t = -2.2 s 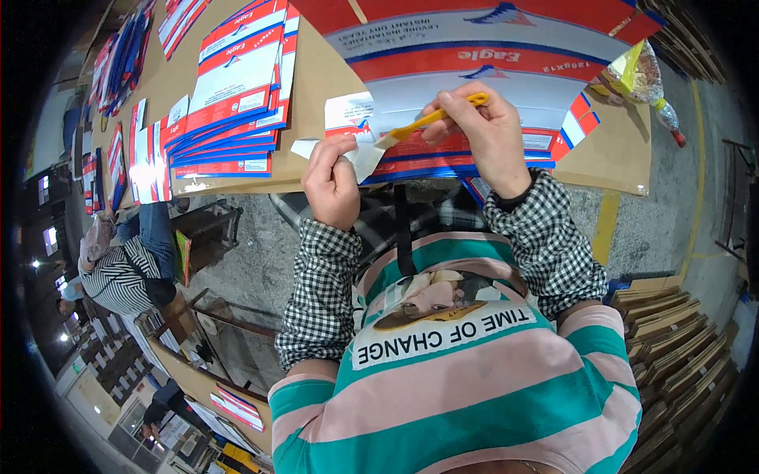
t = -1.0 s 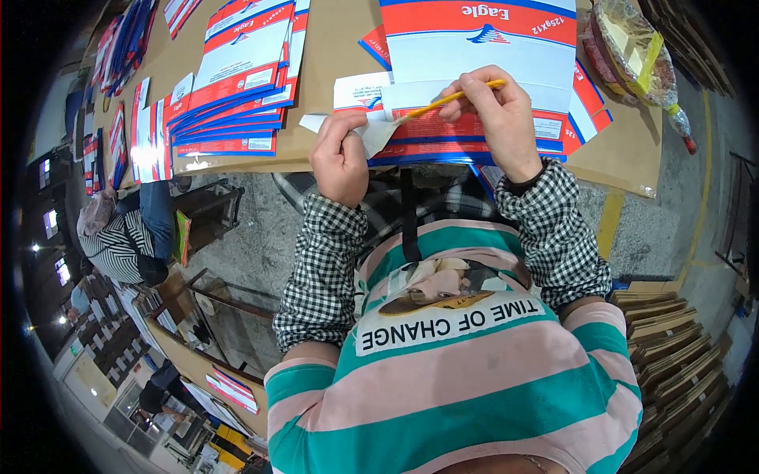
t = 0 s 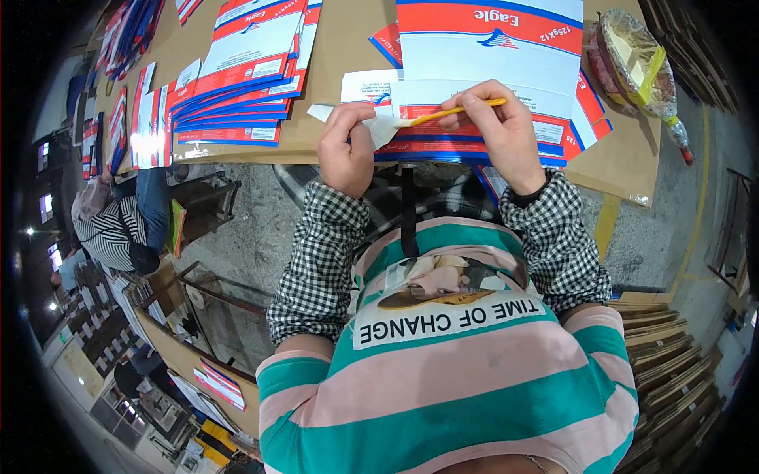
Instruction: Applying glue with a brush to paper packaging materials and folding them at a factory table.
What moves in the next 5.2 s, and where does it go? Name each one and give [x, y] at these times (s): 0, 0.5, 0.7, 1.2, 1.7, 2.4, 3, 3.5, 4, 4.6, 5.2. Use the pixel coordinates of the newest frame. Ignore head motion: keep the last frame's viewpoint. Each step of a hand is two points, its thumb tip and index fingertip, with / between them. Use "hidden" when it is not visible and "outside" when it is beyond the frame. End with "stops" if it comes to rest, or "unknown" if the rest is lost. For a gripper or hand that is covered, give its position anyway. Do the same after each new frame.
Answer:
yellow-handled glue brush: [446, 114] [440, 120] [483, 102] [565, 103] [580, 107] [605, 84] [560, 66] [581, 25] outside outside outside
red, white and blue Eagle carton: [486, 65] [479, 63] [479, 62] [464, 63] [468, 61] [449, 64] [427, 63] [418, 51] [432, 33] [424, 39] [416, 44]
left hand: [356, 123]/[369, 114] [359, 119]/[370, 112] [359, 111]/[371, 105] [358, 80]/[346, 70] [358, 100]/[342, 86] [368, 149]/[350, 118] [361, 153]/[342, 132] [330, 135]/[316, 120] [301, 119]/[303, 110] [293, 117]/[300, 111] [295, 117]/[287, 107]
right hand: [471, 96]/[461, 101] [462, 106]/[454, 107] [518, 89]/[507, 90] [617, 105]/[602, 100] [631, 113]/[616, 105] [591, 71]/[583, 55] [521, 116]/[520, 73] [547, 61]/[543, 41] [536, 15]/outside [528, 47]/outside [571, 24]/outside

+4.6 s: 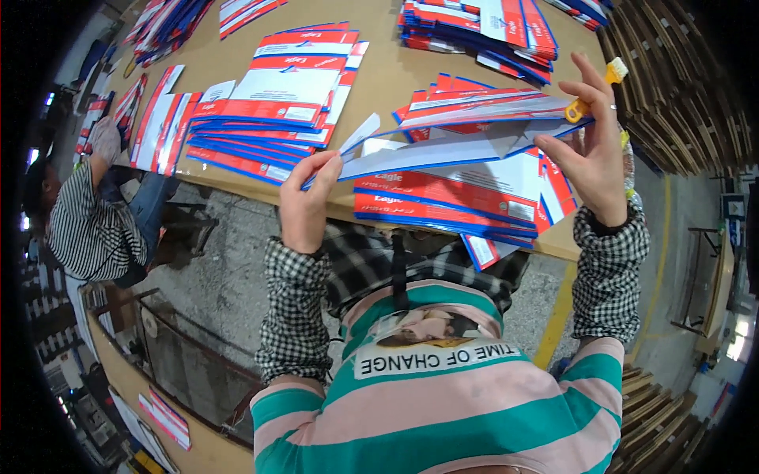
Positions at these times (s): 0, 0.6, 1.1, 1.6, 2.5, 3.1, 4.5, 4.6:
yellow-handled glue brush: [595, 91] [599, 87] [623, 100] [640, 92] [644, 104] [641, 81] [734, 135] [718, 136]
red, white and blue Eagle carton: [468, 121] [464, 124] [469, 99] [408, 61] [510, 155] [487, 126] [465, 160] [466, 160]
left hand: [333, 160]/[335, 158] [338, 160]/[327, 150] [319, 126]/[250, 96] [533, 143]/[535, 119] [432, 124]/[423, 98] [370, 99]/[386, 83] [402, 130]/[377, 102] [403, 131]/[378, 104]
right hand: [540, 137]/[563, 85] [571, 123]/[566, 72] [587, 116]/[594, 97] [605, 93]/[613, 80] [617, 95]/[617, 72] [572, 115]/[581, 94] unknown

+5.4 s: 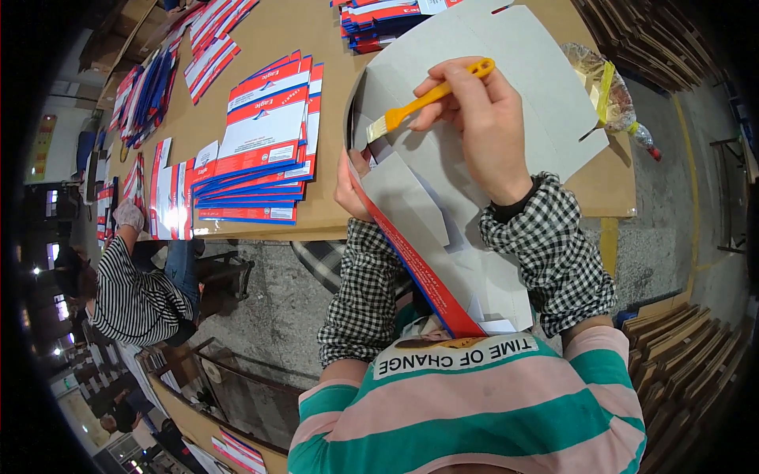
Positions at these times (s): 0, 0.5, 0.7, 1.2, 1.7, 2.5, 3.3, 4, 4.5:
yellow-handled glue brush: [427, 100] [389, 106] [378, 110] [380, 107] [384, 114] [407, 120] [401, 117] [413, 114] [578, 33]
red, white and blue Eagle carton: [445, 178] [444, 180] [451, 182] [451, 184] [450, 186] [453, 189] [453, 186] [453, 183] [429, 159]
left hand: [353, 151]/[355, 133] [345, 149]/[353, 122] [344, 148]/[342, 121] [330, 151]/[344, 116] [337, 154]/[345, 124] [350, 154]/[352, 129] [347, 146]/[371, 120] [377, 148]/[373, 125] [370, 154]/[382, 151]
right hand: [454, 69]/[436, 77] [387, 102]/[386, 102] [372, 117]/[372, 112] [370, 116]/[372, 109] [382, 110]/[380, 110] [394, 130]/[384, 130] [403, 123]/[389, 123] [419, 118]/[403, 118] [683, 95]/[636, 37]

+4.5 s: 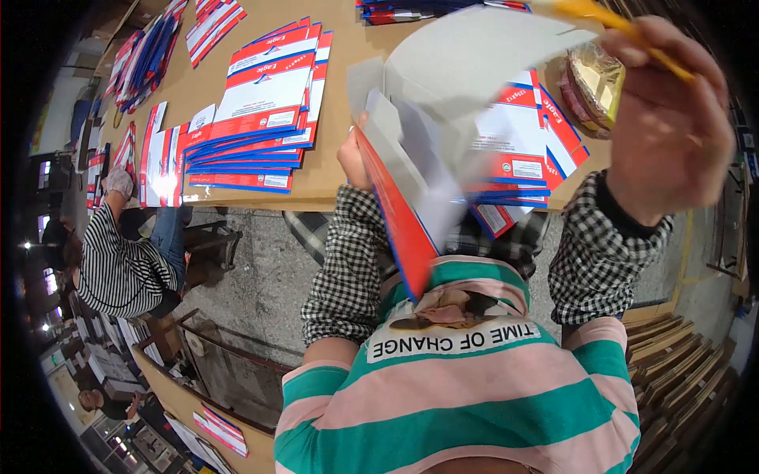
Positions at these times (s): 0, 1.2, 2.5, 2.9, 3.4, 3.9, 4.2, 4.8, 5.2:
yellow-handled glue brush: [611, 26] [522, 112] [427, 203] [405, 206] [435, 133] [430, 147] [428, 156] [430, 165] [431, 169]
red, white and blue Eagle carton: [433, 136] [424, 116] [414, 107] [408, 101] [432, 99] [460, 106] [410, 107] [395, 99] [323, 99]
left hand: [373, 126]/[384, 125] [360, 204]/[336, 155] [345, 167]/[347, 166] [335, 181]/[355, 171] [354, 171]/[372, 164] [380, 181]/[393, 159] [351, 139]/[357, 142] [353, 143]/[363, 137] [332, 148]/[337, 131]
right hand: [703, 104]/[668, 41] [573, 108]/[542, 93] [419, 165]/[402, 161] [390, 169]/[374, 151] [433, 142]/[428, 143] [437, 159]/[434, 161] [438, 168]/[431, 162] [407, 194]/[394, 160] [411, 214]/[397, 180]

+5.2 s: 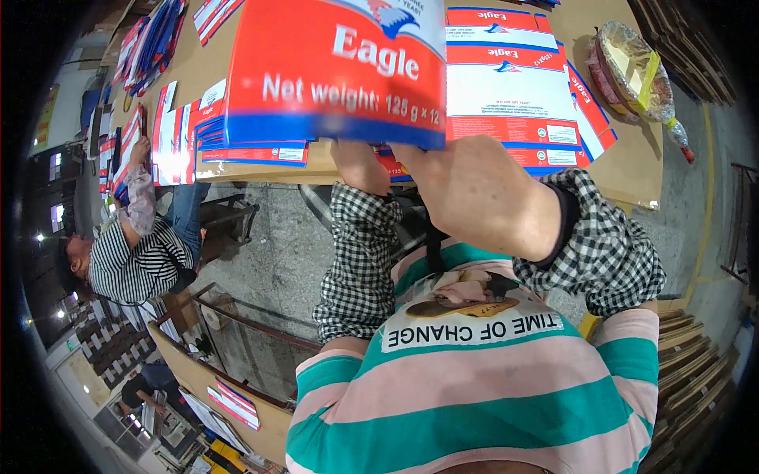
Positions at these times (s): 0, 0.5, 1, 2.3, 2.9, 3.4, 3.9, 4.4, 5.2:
yellow-handled glue brush: [461, 143] [461, 149] [442, 118] [549, 103] [492, 93] [462, 98] [469, 102] [492, 103] [539, 120]
red, white and blue Eagle carton: [344, 65] [253, 160] [224, 199] [277, 277] [283, 281] [288, 287] [288, 270] [297, 238] [324, 240]
left hand: [353, 117]/[359, 99] [347, 111]/[358, 94] [352, 102]/[364, 83] [387, 127]/[411, 101] [396, 129]/[422, 102] [392, 133]/[402, 107] [405, 137]/[421, 113] [435, 142]/[462, 121] [416, 138]/[451, 129]
right hand: [437, 190]/[423, 152] [404, 221]/[395, 190] [439, 168]/[420, 136] [538, 85]/[505, 81] [532, 66]/[497, 76] [457, 90]/[447, 92] [449, 92]/[445, 99] [488, 61]/[486, 88] [625, 55]/[575, 72]

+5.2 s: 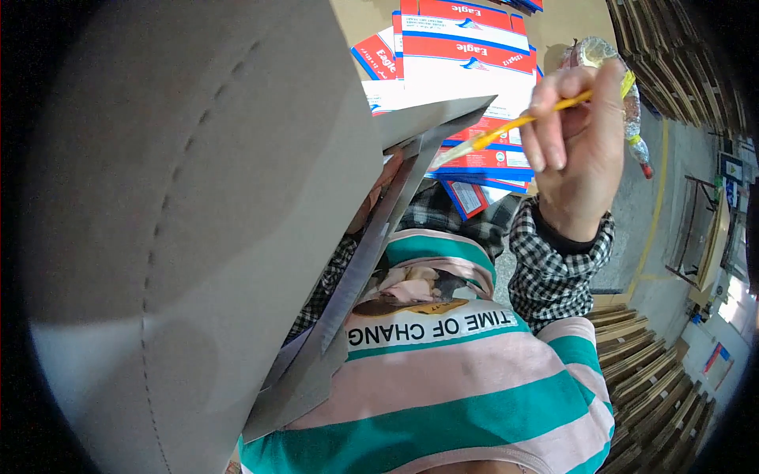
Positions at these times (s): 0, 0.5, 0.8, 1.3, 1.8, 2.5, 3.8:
yellow-handled glue brush: [510, 127] [580, 142] [594, 140] [579, 126] [589, 130] [602, 127] [593, 137]
red, white and blue Eagle carton: [261, 243] [264, 251] [275, 228] [378, 106] [383, 93] [228, 23] [236, 36]
left hand: [365, 132]/[403, 123] [381, 149]/[396, 136] [397, 153]/[400, 142] [346, 174]/[383, 203] [334, 181]/[343, 173] [142, 91]/[139, 70] [372, 136]/[363, 71]
right hand: [619, 75]/[560, 82] [679, 126]/[644, 118] [683, 139]/[650, 122] [668, 122]/[633, 111] [670, 133]/[638, 119] [677, 135]/[647, 119] [659, 144]/[627, 130]

